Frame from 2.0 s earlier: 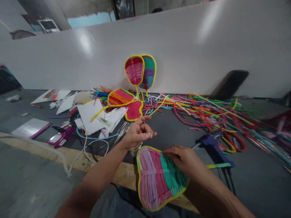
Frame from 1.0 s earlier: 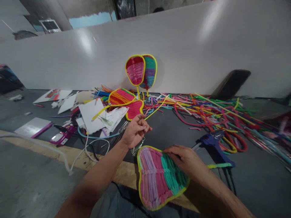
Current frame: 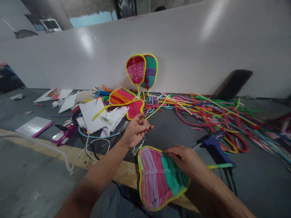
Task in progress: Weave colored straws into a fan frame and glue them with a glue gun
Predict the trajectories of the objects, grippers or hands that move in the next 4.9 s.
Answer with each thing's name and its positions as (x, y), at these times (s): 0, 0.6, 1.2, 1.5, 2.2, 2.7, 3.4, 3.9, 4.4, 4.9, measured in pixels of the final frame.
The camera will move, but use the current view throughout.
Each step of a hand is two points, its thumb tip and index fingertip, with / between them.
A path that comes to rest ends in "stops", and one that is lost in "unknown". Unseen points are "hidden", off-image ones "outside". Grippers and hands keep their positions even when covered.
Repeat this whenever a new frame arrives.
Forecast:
pink and teal woven fan with yellow rim: (161, 177) (161, 177) (162, 176) (162, 176) (159, 175) (158, 176) (157, 179) (158, 180) (164, 184) (166, 181)
left hand: (148, 127)/(144, 116) (150, 126)/(145, 117) (150, 127)/(145, 118) (151, 125)/(151, 119) (159, 153)/(163, 153) (161, 154)/(166, 149) (160, 161)/(170, 151) (162, 159)/(170, 151) (157, 163)/(165, 149) (169, 215)/(172, 185)
right hand: (170, 152)/(162, 155) (170, 153)/(162, 155) (170, 152)/(162, 154) (170, 152)/(162, 153) (170, 151)/(164, 150) (170, 154)/(164, 156) (170, 158)/(163, 155) (170, 158)/(164, 153) (178, 161)/(172, 151) (187, 183)/(180, 176)

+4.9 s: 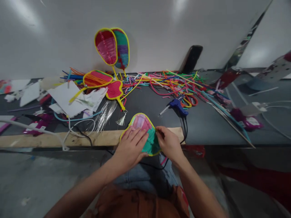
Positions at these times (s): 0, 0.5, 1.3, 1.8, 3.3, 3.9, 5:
pink and teal woven fan with yellow rim: (144, 136) (136, 145) (139, 143) (138, 144) (144, 149) (143, 150) (141, 145)
left hand: (147, 153)/(148, 136) (140, 128)/(149, 119) (139, 127)/(152, 121) (139, 129)/(154, 121) (151, 131)/(152, 135) (148, 135)/(149, 134) (144, 127)/(143, 128)
right hand: (158, 132)/(154, 130) (149, 131)/(146, 130) (163, 131)/(157, 130) (157, 135)/(153, 134) (168, 141)/(165, 141) (163, 133)/(160, 133) (181, 112)/(182, 106)

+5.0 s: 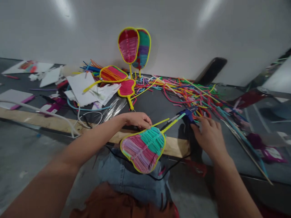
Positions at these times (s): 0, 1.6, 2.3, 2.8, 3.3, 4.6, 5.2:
pink and teal woven fan with yellow rim: (144, 148) (140, 141) stops
blue hot glue gun: (190, 118) hidden hidden (163, 160) (162, 161) (163, 163) (165, 162)
left hand: (150, 131)/(149, 131) (144, 124)/(143, 126) stops

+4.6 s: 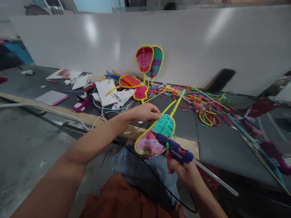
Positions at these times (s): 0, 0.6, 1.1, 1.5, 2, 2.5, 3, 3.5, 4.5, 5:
pink and teal woven fan with yellow rim: (155, 134) (154, 134) (157, 122) (160, 125) (159, 127) (158, 127) (162, 125) (163, 123) stops
blue hot glue gun: (176, 150) (177, 150) (197, 139) (212, 131) stops
left hand: (160, 120)/(160, 122) (159, 119)/(158, 121) (151, 108)/(148, 108) (149, 115)/(148, 116) (147, 121)/(145, 122) (147, 122)/(145, 123) (151, 126)/(150, 127) (153, 126)/(151, 127) stops

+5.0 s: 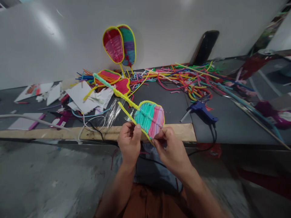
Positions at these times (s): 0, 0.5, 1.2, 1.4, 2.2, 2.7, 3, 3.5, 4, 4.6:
pink and teal woven fan with yellow rim: (150, 119) (150, 118) (152, 118) (152, 118) (146, 123) (149, 145) (148, 152) (150, 143) (150, 137) (148, 139)
blue hot glue gun: (203, 111) (203, 111) (203, 111) (203, 111) (203, 111) (203, 111) (203, 111) (203, 111) (200, 106) (199, 107)
left hand: (138, 124)/(138, 126) (140, 125)/(139, 128) (142, 126)/(141, 127) (142, 126)/(141, 127) (130, 119)/(128, 120) (138, 126)/(138, 126) (147, 134)/(147, 133) (153, 127)/(153, 128) (154, 123)/(156, 123) (154, 123)/(153, 124)
right hand: (155, 140)/(158, 140) (155, 137)/(151, 133) (156, 137)/(151, 136) (156, 136)/(151, 135) (177, 129)/(173, 128) (234, 114)/(230, 105) (178, 134)/(175, 129) (164, 134)/(161, 133) (201, 111)/(206, 103) (157, 123)/(157, 113)

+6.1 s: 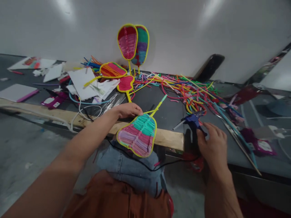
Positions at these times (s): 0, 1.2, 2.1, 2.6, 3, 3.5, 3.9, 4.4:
blue hot glue gun: (194, 124) hidden (177, 132) (177, 133) (177, 133) (213, 126) (202, 115) (202, 115)
left hand: (144, 117)/(141, 117) (151, 123)/(147, 122) (153, 123)/(149, 125) stops

